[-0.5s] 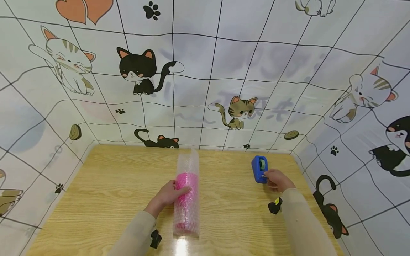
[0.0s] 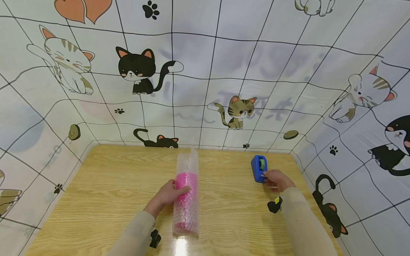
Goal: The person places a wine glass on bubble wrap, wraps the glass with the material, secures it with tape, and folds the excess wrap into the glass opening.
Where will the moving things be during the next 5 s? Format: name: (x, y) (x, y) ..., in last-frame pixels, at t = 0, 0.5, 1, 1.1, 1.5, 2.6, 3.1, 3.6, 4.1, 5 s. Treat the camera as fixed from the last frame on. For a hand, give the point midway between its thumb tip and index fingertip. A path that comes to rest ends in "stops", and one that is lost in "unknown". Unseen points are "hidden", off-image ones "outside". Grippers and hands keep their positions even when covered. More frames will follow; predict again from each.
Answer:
right hand: (268, 174) (268, 175) (270, 175) (269, 176) (268, 178) (267, 182) stops

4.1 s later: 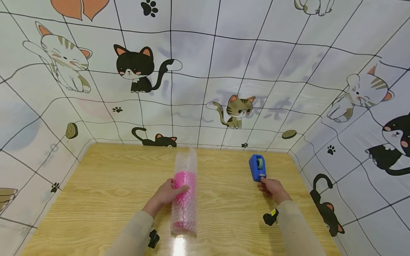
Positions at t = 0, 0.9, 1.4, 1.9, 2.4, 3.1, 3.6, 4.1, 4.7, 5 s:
strip of clear tape: (261, 178) (261, 178) (261, 182) (259, 180) (251, 178) (222, 176) (202, 175) (189, 177) (186, 177) (185, 178)
right hand: (263, 182) (264, 183) (263, 184) (261, 182) (252, 179) (224, 179) (204, 177) (192, 180) (189, 179) (188, 179)

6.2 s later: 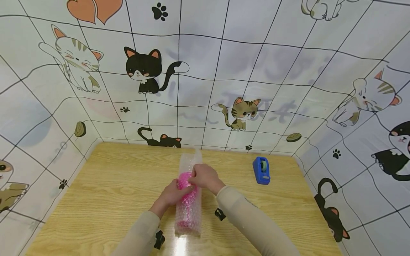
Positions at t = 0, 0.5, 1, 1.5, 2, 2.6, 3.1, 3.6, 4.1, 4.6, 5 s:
right hand: (194, 180) (198, 178) (199, 179) (199, 179) (199, 179) (200, 180) (201, 182) stops

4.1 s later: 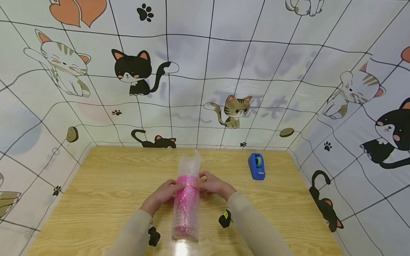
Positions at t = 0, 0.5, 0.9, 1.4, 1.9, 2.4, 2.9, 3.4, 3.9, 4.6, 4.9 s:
pink wine glass in bubble wrap: (187, 197) (187, 197) (187, 197) (187, 197) (187, 198) (188, 197) (189, 194) (191, 188) (192, 179) (195, 168) (196, 168)
left hand: (184, 185) (185, 185) (184, 185) (183, 185) (181, 184) (182, 187) (184, 184) (185, 176) (186, 168) (188, 165) (188, 169)
right hand: (198, 182) (198, 182) (198, 182) (200, 183) (201, 182) (200, 187) (201, 183) (203, 174) (205, 167) (208, 164) (210, 167)

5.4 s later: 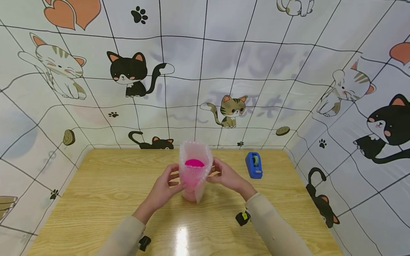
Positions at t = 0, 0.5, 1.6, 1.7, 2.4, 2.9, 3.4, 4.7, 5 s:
pink wine glass in bubble wrap: (195, 172) (195, 175) (192, 177) (192, 177) (194, 177) (196, 178) stops
left hand: (187, 176) (187, 178) (185, 174) (186, 173) (189, 171) (193, 168) (193, 166) (195, 167) (196, 167)
right hand: (207, 171) (208, 172) (206, 163) (204, 165) (198, 169) (204, 170) stops

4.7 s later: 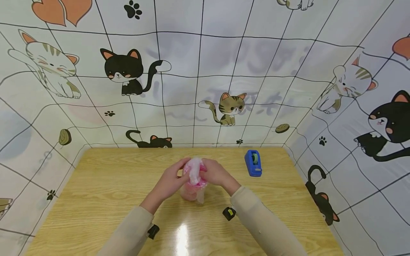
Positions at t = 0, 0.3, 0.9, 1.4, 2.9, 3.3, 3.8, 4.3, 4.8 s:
pink wine glass in bubble wrap: (194, 180) (194, 180) (195, 181) (194, 181) (190, 183) (187, 184) (184, 187) (183, 187) (185, 181)
left hand: (193, 166) (194, 167) (194, 166) (197, 162) (187, 168) (191, 171) (188, 175) (184, 178) (186, 168)
right hand: (201, 170) (200, 169) (201, 175) (200, 177) (195, 179) (197, 179) (193, 175) (192, 171) (193, 168)

